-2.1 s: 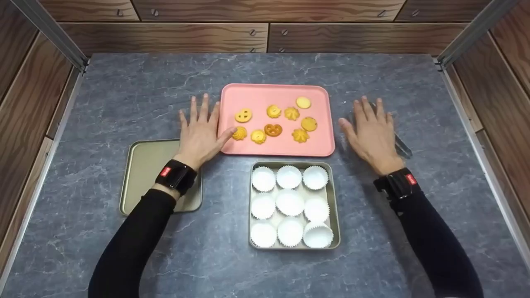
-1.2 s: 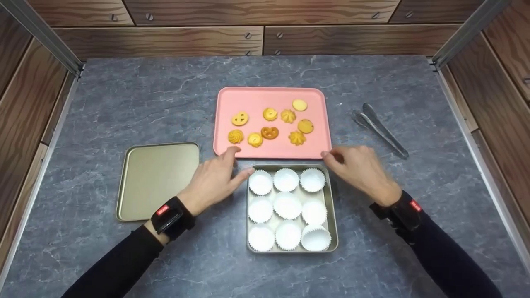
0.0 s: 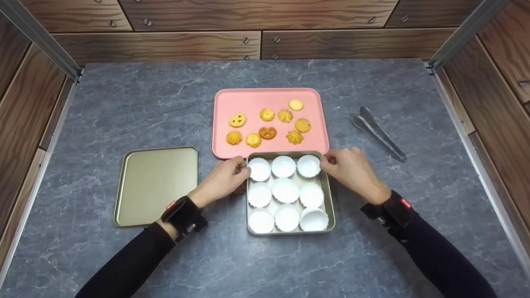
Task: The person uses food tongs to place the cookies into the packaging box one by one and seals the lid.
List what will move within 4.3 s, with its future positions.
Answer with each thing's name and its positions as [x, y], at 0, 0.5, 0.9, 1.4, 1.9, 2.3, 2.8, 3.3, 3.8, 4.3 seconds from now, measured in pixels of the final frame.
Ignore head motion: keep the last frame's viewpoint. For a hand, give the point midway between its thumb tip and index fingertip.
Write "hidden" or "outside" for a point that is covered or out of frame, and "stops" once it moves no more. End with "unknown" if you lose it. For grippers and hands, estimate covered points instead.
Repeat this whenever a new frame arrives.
square metal tin with paper cups: [290, 193] [291, 180] stops
metal food tongs: [379, 134] [379, 134] [379, 134] [377, 131] [377, 132] [368, 123] [326, 123] [319, 126] [315, 122] [309, 119]
star-shaped cookie: [294, 137] [294, 137] [294, 137] [294, 137] [294, 137] [294, 137] [294, 137] [294, 137] [292, 122] [288, 120]
left hand: [256, 176] [258, 166] [260, 167] [260, 164] stops
right hand: [330, 166] [330, 155] [351, 135] [380, 135] [382, 142] [372, 130] [336, 132] [329, 139] [328, 135] [321, 131]

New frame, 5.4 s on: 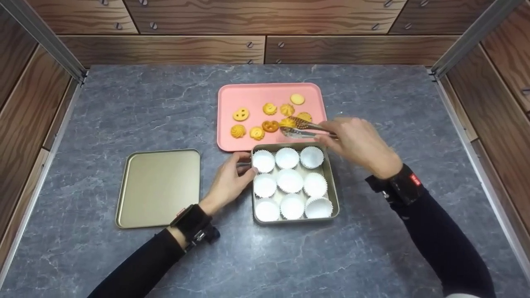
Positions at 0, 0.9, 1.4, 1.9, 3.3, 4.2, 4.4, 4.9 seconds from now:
metal food tongs: [313, 130] [286, 156] [285, 158] [292, 152] [321, 121] [322, 123] [324, 123] [330, 124]
star-shaped cookie: [288, 123] [262, 156] [264, 158] [265, 165] stops
right hand: [324, 141] [300, 167] [298, 166] [305, 157] [332, 132] [331, 130] [332, 130] [340, 132]

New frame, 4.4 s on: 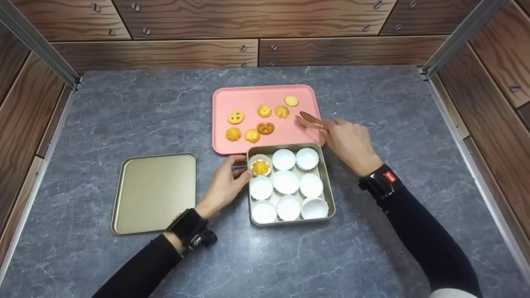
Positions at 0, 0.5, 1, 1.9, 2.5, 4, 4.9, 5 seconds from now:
metal food tongs: [318, 124] [324, 125] [326, 131] [308, 160] [307, 162] [287, 124] stops
flat round golden cookie: [304, 121] [305, 120] [300, 126] [282, 158] [281, 162] stops
right hand: [326, 131] [334, 133] [338, 142] [319, 170] [320, 172] [299, 131] stops

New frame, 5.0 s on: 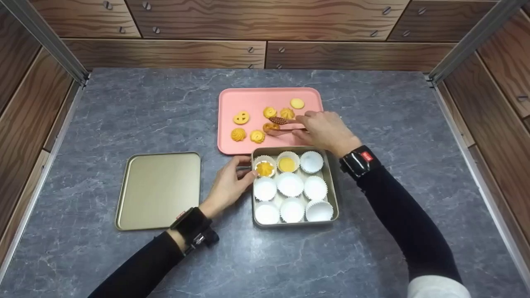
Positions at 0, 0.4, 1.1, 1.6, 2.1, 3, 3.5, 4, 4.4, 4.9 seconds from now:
metal food tongs: [291, 126] [291, 125] [294, 125] [299, 124] [304, 123] [326, 138] [334, 152] [331, 162] [331, 165] [328, 165]
brown pretzel cookie: [271, 128] [271, 127] [275, 125] [277, 123] [280, 121] [296, 132] [306, 147] [310, 157] stops
right hand: [301, 132] [300, 131] [304, 136] [310, 134] [315, 134] [338, 148] [350, 161] [350, 170] [346, 172] [342, 170]

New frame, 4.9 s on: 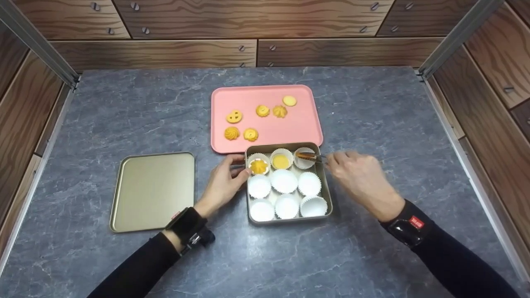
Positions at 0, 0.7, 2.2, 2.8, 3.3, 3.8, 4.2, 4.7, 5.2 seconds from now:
metal food tongs: [321, 161] [321, 161] [315, 113] [301, 110] [295, 111] [295, 113] [297, 113] [308, 116] [308, 133]
ridged flower-shaped cookie: [280, 111] [280, 111] [280, 111] [280, 111] [280, 111] [281, 111] [283, 109] [290, 109] [287, 123]
right hand: [334, 165] [333, 168] [329, 128] [314, 122] [308, 123] [306, 124] [308, 125] [317, 128] [320, 143]

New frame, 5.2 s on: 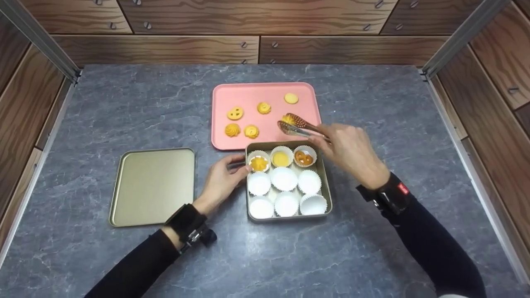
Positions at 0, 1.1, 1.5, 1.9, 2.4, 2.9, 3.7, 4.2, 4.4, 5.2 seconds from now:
metal food tongs: [309, 131] [280, 182] [280, 184] [279, 183] [284, 176] [311, 127] [301, 112] [283, 110] stops
ridged flower-shaped cookie: [288, 121] [259, 178] [259, 180] [258, 183] stops
right hand: [321, 141] [294, 191] [293, 192] [291, 187] [296, 180] [320, 136] [310, 121] [295, 118] stops

